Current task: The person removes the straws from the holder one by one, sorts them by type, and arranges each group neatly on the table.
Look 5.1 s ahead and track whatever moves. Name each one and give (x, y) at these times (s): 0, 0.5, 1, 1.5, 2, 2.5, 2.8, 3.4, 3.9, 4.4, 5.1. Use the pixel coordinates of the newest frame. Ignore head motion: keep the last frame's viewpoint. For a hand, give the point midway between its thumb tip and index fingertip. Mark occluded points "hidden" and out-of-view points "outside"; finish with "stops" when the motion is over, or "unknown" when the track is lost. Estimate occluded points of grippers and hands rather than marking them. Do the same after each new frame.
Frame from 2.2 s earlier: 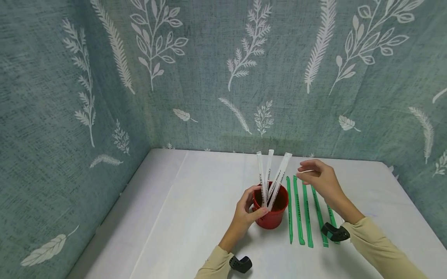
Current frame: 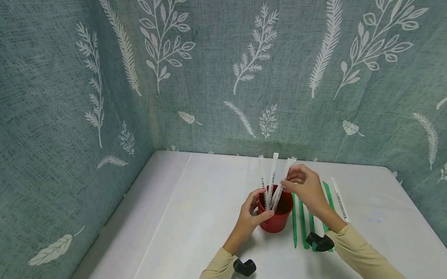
white paper-wrapped straw: (282, 186) (286, 182) (297, 175) (308, 171) (322, 168) (337, 168) (344, 169) (357, 173) (360, 179) (363, 184) (363, 193)
right hand: (277, 177) (284, 170) (297, 160) (311, 156) (327, 153) (341, 152) (348, 153) (359, 155) (359, 158) (359, 161) (357, 169)

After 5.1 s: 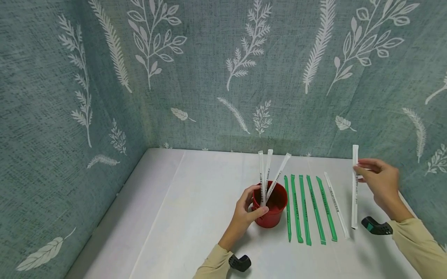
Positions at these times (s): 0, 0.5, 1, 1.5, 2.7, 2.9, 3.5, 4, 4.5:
white paper-wrapped straw: (355, 188) (356, 195) (353, 199) (351, 202) (346, 203) (346, 204) (350, 207) stops
right hand: (349, 164) (346, 168) (341, 172) (338, 176) (331, 184) (333, 185) (336, 185) (335, 178) (330, 171)

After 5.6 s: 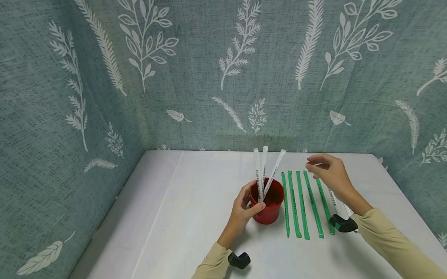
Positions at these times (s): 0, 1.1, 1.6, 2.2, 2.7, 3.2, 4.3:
white paper-wrapped straw: (272, 174) (272, 174) (273, 174) (274, 173) (277, 171) (283, 169) (303, 155)
right hand: (300, 161) (280, 161) (273, 161) (271, 163) (276, 159) (285, 153) (310, 139)

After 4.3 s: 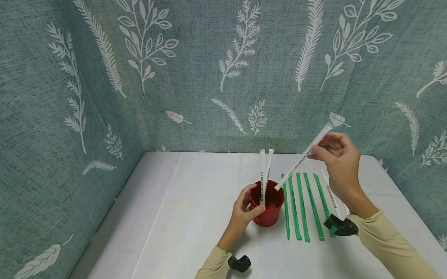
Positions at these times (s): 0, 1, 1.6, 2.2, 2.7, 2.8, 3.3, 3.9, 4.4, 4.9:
white paper-wrapped straw: (303, 157) (327, 156) (337, 161) (350, 166) (357, 170) (360, 171) (366, 176) (370, 185) (368, 189) (364, 194)
right hand: (310, 141) (337, 139) (344, 143) (353, 146) (359, 150) (361, 150) (365, 153) (363, 157) (357, 162) (353, 166)

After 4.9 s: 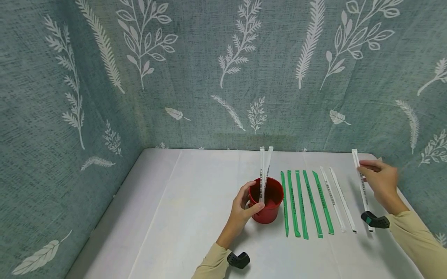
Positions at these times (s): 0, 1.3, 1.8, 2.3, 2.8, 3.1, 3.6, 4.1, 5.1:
white paper-wrapped straw: (363, 191) (354, 194) (352, 196) stops
right hand: (352, 164) (340, 172) (339, 177) (341, 178) (334, 168) (325, 163) (314, 160) (303, 159) (280, 160)

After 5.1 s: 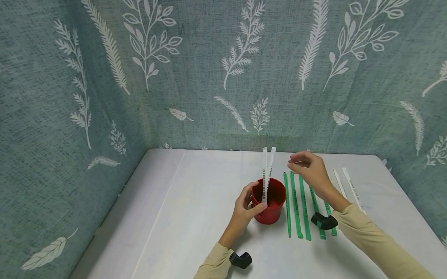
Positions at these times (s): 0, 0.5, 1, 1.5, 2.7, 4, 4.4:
white paper-wrapped straw: (270, 171) (270, 171) (269, 172) (270, 173) (286, 160) (326, 158) (338, 162)
right hand: (283, 161) (273, 159) (266, 161) (266, 161) (285, 139) (325, 137) (335, 140)

